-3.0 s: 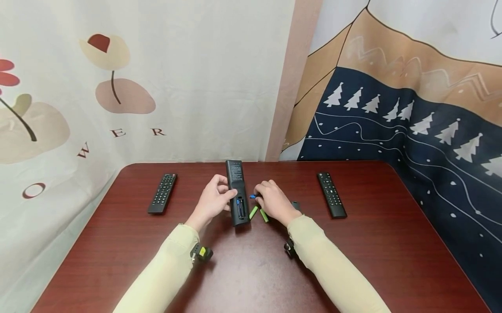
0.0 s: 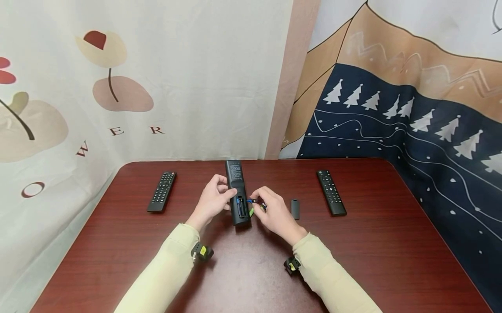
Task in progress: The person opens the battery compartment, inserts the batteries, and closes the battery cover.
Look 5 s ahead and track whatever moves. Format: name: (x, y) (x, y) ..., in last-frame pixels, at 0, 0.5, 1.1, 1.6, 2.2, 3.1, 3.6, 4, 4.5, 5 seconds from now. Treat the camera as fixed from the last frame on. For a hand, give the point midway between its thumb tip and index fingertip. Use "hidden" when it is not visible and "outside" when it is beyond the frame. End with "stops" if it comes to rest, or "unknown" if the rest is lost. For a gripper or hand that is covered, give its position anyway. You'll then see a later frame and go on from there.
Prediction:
blue battery: (254, 201) (249, 203) (245, 206) (242, 207) (241, 206) (242, 205) (244, 204) stops
right hand: (245, 201) (242, 203) (240, 208) (237, 214) (236, 215) (236, 209) (239, 206) stops

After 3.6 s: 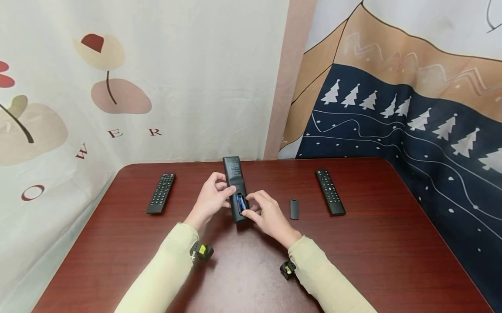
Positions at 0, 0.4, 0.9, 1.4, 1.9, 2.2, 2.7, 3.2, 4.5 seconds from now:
right hand: (237, 207) (238, 206) (238, 206) (239, 206) (240, 205) (242, 206) (245, 204) (255, 200) (273, 197)

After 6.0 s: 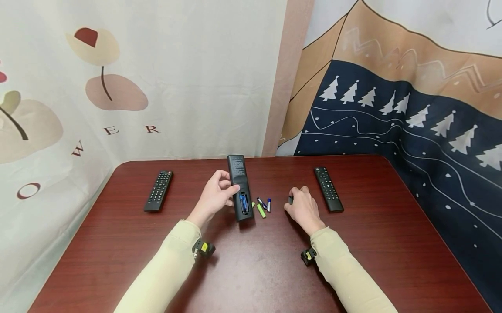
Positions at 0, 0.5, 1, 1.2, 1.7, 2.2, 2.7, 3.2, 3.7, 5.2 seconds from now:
black battery cover: (290, 200) (290, 199) (288, 198) (286, 197) (281, 197) (277, 198) (273, 199) (270, 198) (267, 199) (253, 198)
right hand: (281, 202) (281, 201) (277, 198) (276, 197) (270, 196) (266, 196) (264, 198) (260, 198) (256, 198) (244, 197)

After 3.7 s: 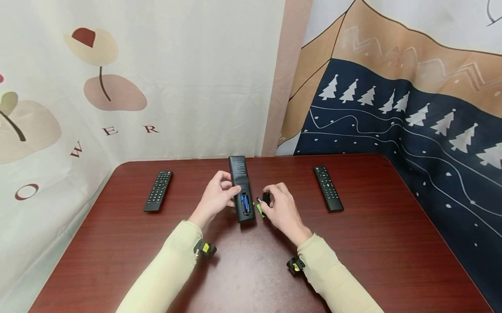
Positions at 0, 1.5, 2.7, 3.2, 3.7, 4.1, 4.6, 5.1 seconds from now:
black battery cover: (266, 199) (253, 198) (249, 199) (248, 199) (248, 200) stops
right hand: (256, 198) (243, 197) (239, 199) stops

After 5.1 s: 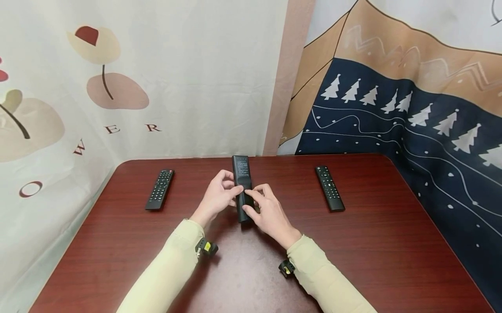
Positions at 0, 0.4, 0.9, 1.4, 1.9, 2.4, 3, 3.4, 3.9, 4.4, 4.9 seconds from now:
large black remote with white buttons: (244, 189) (243, 188) (240, 188) (238, 189) (235, 191) (235, 191) (231, 189) (225, 189) (218, 188) (212, 188) (205, 189)
left hand: (232, 183) (231, 183) (228, 183) (225, 184) (224, 183) (225, 182) (222, 183) (217, 183) (211, 183) (205, 184) (199, 184)
right hand: (238, 199) (237, 199) (239, 199) (240, 198) (243, 198) (244, 197) (251, 195) (256, 193) (264, 193) (273, 191) (284, 190)

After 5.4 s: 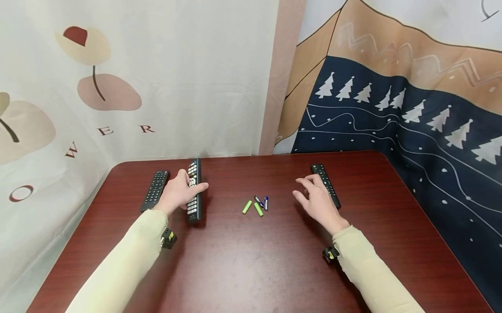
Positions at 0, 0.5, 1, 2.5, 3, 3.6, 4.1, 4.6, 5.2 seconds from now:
large black remote with white buttons: (194, 190) (194, 192) (193, 194) (189, 192) (186, 192) (182, 192) (182, 200) stops
slim black remote: (326, 185) (326, 185) (326, 185) (326, 185) (323, 183) (321, 183) (317, 180) (310, 180) (303, 181)
left hand: (190, 185) (187, 184) (184, 182) (179, 184) (177, 183) (177, 183) (177, 181) (183, 179) (196, 179)
right hand: (289, 187) (297, 186) (306, 185) (319, 183) (319, 184) (319, 183) (313, 180) (307, 179) (300, 180)

